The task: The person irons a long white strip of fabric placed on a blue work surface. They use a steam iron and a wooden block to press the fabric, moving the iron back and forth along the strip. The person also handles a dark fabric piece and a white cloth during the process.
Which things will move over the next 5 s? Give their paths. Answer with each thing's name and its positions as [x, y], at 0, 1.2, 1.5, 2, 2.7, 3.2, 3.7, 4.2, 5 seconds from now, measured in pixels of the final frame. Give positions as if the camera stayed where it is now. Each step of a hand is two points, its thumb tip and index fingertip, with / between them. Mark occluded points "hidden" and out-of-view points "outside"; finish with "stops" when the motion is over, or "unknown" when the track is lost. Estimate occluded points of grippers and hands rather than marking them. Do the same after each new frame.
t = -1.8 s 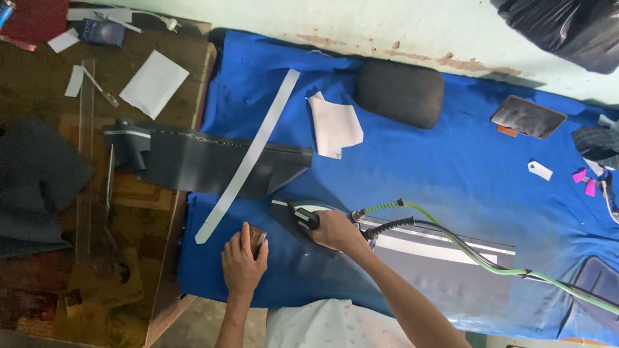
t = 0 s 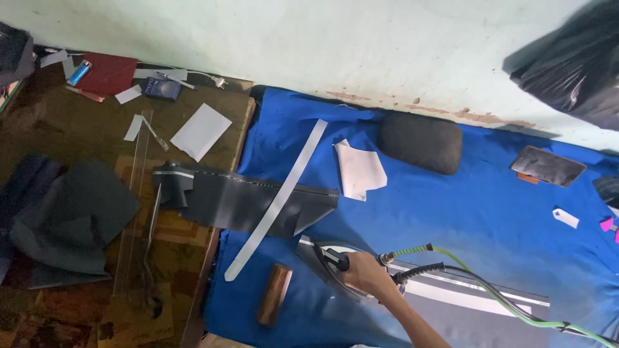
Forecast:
wooden block: [274, 294] [274, 294] [281, 283] [284, 281] stops
left hand: [434, 246]/[437, 255] [378, 329]/[374, 336] [296, 292]/[276, 275] [296, 284]/[275, 265] stops
right hand: [338, 272]/[345, 275] [341, 270]/[348, 272] [332, 266]/[347, 268] [354, 244]/[356, 264] [353, 287]/[353, 245] [356, 289]/[353, 245] [343, 293]/[352, 246] [362, 288]/[352, 245] [342, 283]/[355, 257]

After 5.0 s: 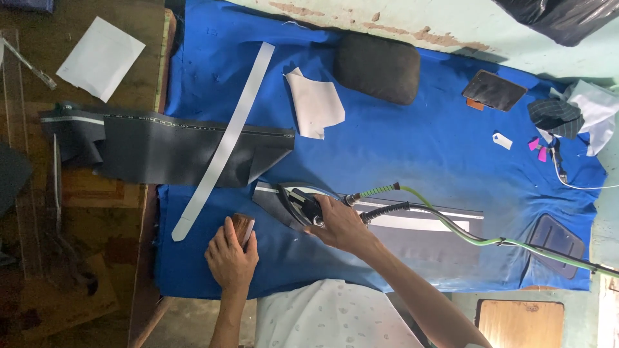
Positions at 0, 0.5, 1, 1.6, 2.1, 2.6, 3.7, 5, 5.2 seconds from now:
steam iron: [309, 210] [316, 210] [313, 201] [328, 213] [316, 201] stops
wooden block: [239, 232] [241, 230] [241, 227] [245, 225] [244, 223] [248, 220] [248, 222] [254, 210] [251, 203]
left hand: [255, 235]/[228, 220] [254, 233]/[228, 218] [256, 233]/[227, 218] [260, 230]/[233, 214] [258, 229]/[230, 214] [260, 227]/[234, 211] [261, 227]/[234, 212] [265, 222]/[242, 200] [261, 217]/[240, 192]
right hand: [304, 228]/[315, 200] [308, 226]/[325, 221] [311, 221]/[320, 215] [331, 233]/[335, 229] [317, 220]/[322, 216] [313, 219]/[321, 215] stops

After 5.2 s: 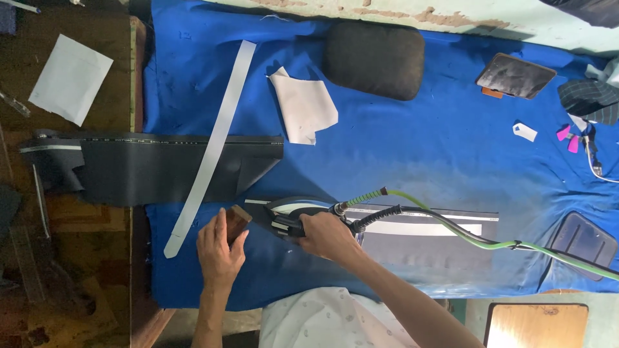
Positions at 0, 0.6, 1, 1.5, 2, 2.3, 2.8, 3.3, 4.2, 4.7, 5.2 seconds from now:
steam iron: [302, 218] [303, 218] [306, 219] [324, 227] [388, 227] [379, 229] [369, 227] stops
wooden block: [234, 224] [242, 222] [246, 221] [267, 215] [304, 211] [311, 211] stops
left hand: [247, 235]/[223, 211] [253, 232]/[234, 209] [258, 231]/[241, 207] [280, 228]/[273, 200] [316, 226]/[320, 202] [320, 226]/[324, 201] [327, 222]/[322, 199] stops
right hand: [295, 240]/[308, 233] [299, 242]/[307, 235] [301, 245]/[310, 237] [328, 248]/[333, 246] [386, 246]/[394, 242] [381, 253]/[386, 245] [371, 250]/[376, 243] stops

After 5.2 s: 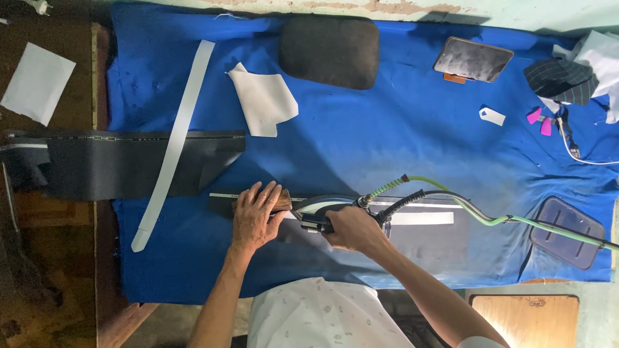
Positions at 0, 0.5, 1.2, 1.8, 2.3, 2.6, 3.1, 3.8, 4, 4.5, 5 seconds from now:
steam iron: [330, 215] [329, 214] [330, 213] [329, 213] [332, 223] [329, 219] [324, 226] [331, 221] [351, 225] [314, 217] [333, 219]
wooden block: [272, 201] [271, 200] [271, 200] [271, 199] [263, 194] [257, 187] stops
left hand: [286, 210]/[281, 188] [286, 209]/[280, 187] [286, 208]/[280, 187] [286, 208]/[280, 186] [278, 203]/[269, 179] [271, 195]/[258, 172] stops
right hand: [327, 237]/[335, 231] [326, 237]/[335, 232] [326, 237]/[335, 232] [324, 237]/[335, 232] [332, 246]/[340, 240] [329, 244]/[338, 237] [325, 246]/[333, 240] [332, 243]/[339, 236] [350, 247]/[358, 240] [320, 242]/[324, 234] [335, 243]/[341, 237]

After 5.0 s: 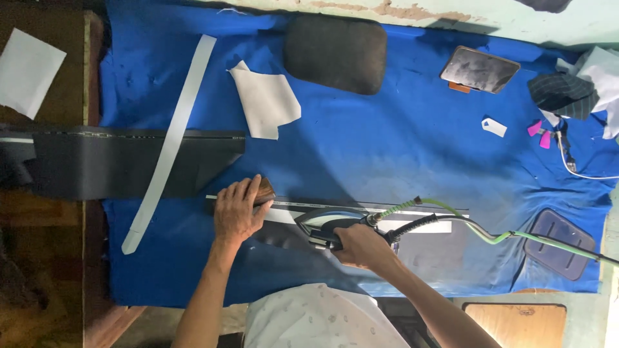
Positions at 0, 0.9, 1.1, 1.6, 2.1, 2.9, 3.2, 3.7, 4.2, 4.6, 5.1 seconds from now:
steam iron: [335, 229] [339, 232] [368, 232] [390, 226] [386, 226] [383, 224] [382, 222] [384, 224] stops
wooden block: [256, 194] [278, 205] [296, 216] [322, 216] [322, 214] [323, 214] [321, 213] [325, 214] stops
left hand: [273, 202]/[258, 177] [292, 217]/[291, 191] [307, 227]/[312, 203] [334, 229]/[337, 203] [335, 223]/[332, 199] [337, 224]/[333, 199] [334, 223]/[331, 198] [340, 222]/[333, 199] stops
right hand: [336, 254]/[342, 248] [343, 256]/[348, 250] [368, 257]/[375, 250] [389, 248]/[395, 241] [387, 247]/[393, 243] [384, 245]/[390, 239] [383, 243]/[390, 236] [384, 246]/[390, 238] [392, 253]/[394, 245] [393, 248]/[395, 241] [392, 249]/[394, 240]

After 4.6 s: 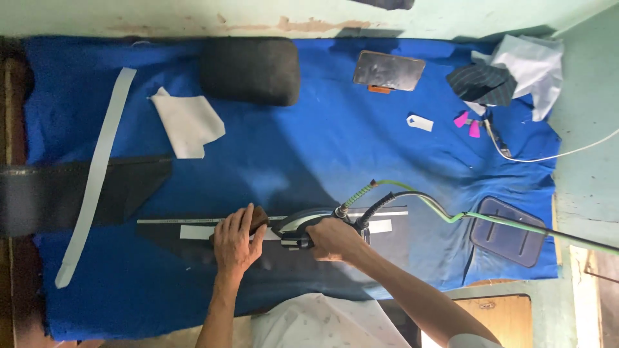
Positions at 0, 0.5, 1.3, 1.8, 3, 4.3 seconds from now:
wooden block: [250, 222] [250, 224] [247, 227] [246, 227] [247, 226] [234, 233]
left hand: [266, 226]/[252, 207] [267, 228]/[253, 209] [266, 230]/[251, 210] [265, 232]/[251, 211] [263, 230]/[252, 210] [250, 237]/[242, 219]
right hand: [317, 251]/[321, 244] [316, 251]/[320, 243] [311, 255]/[318, 248] [311, 253]/[318, 247] [315, 256]/[323, 247] [315, 247]/[314, 233]

